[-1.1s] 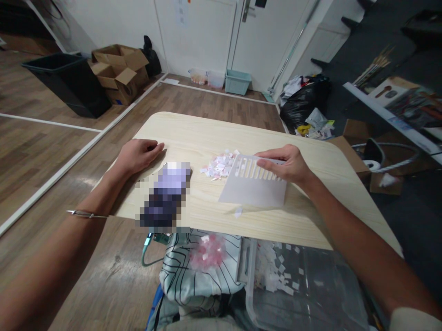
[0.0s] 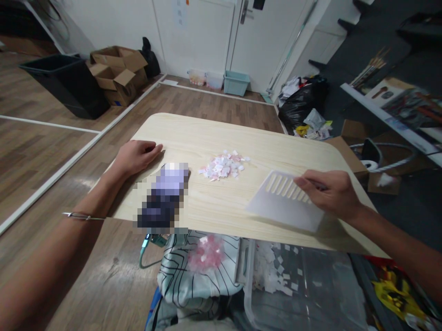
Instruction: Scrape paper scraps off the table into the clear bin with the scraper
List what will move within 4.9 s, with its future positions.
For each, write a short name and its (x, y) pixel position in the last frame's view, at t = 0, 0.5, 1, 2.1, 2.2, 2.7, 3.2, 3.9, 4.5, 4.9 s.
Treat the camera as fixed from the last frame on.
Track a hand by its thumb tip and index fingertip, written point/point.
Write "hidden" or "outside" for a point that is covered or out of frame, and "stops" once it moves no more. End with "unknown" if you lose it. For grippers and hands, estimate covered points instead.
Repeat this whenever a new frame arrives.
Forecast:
white slotted plastic scraper: (286, 200) (273, 180) (289, 194) (309, 205) (310, 203) (315, 229) (305, 215) (318, 222) stops
right hand: (291, 179)/(307, 194) (276, 158)/(287, 173) (292, 175)/(307, 189) (308, 180)/(326, 197) (309, 180)/(328, 196) (310, 202)/(332, 215) (303, 190)/(324, 203) (309, 198)/(334, 210) (311, 196)/(335, 211) (307, 201)/(335, 214)

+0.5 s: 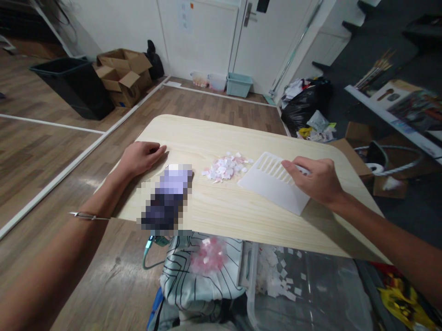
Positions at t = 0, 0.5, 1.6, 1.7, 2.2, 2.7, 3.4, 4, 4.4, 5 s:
white slotted plastic scraper: (276, 182) (293, 197) (314, 208) (315, 206) (320, 233) (309, 218) (323, 226) (321, 225) (322, 227) (323, 223)
right hand: (280, 161)/(291, 175) (296, 178)/(311, 192) (313, 183)/(331, 200) (314, 183)/(333, 200) (315, 205)/(337, 219) (308, 193)/(329, 207) (313, 202)/(340, 214) (315, 199)/(340, 214) (312, 204)/(341, 218) (321, 194)/(336, 210)

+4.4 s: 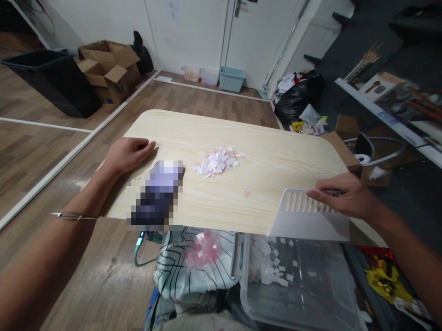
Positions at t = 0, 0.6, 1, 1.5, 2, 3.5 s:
white slotted plastic scraper: (310, 215) (311, 211) (325, 238) (279, 232) (261, 229) (258, 193)
right hand: (300, 193)/(328, 206) (308, 183)/(323, 198) (337, 224)/(343, 206) (301, 219)/(299, 207) (279, 213)/(277, 200) (267, 176)/(260, 163)

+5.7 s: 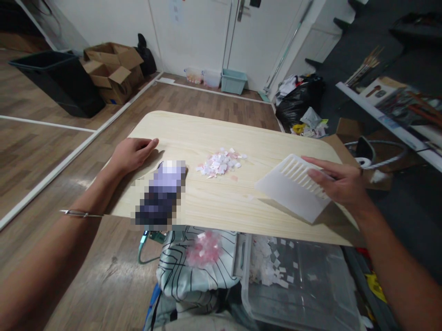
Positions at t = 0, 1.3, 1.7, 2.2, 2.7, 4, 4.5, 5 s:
white slotted plastic scraper: (294, 187) (288, 185) (264, 202) (263, 190) (246, 193) (264, 170) (267, 174) (247, 182)
right hand: (301, 169)/(298, 169) (299, 178)/(285, 170) (266, 186)/(258, 185) (265, 175)/(261, 174) (247, 179)/(243, 178) (266, 157)/(261, 158) (270, 159)/(262, 161) (252, 168)/(241, 171)

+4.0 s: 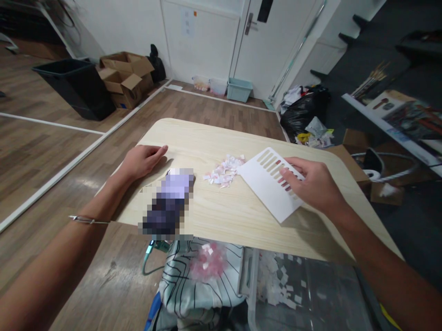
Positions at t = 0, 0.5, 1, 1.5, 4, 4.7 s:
white slotted plastic scraper: (272, 182) (276, 187) (255, 194) (257, 193) (268, 205) (253, 198)
left hand: (166, 149)/(157, 164) (167, 149)/(157, 163) (167, 149)/(157, 163) (167, 152)/(155, 162) (166, 183)/(160, 172) (151, 222)/(142, 223)
right hand: (275, 170)/(269, 169) (279, 172)/(271, 173) (261, 181)/(249, 182) (261, 181)/(248, 178) (275, 189)/(261, 189) (258, 184)/(244, 177)

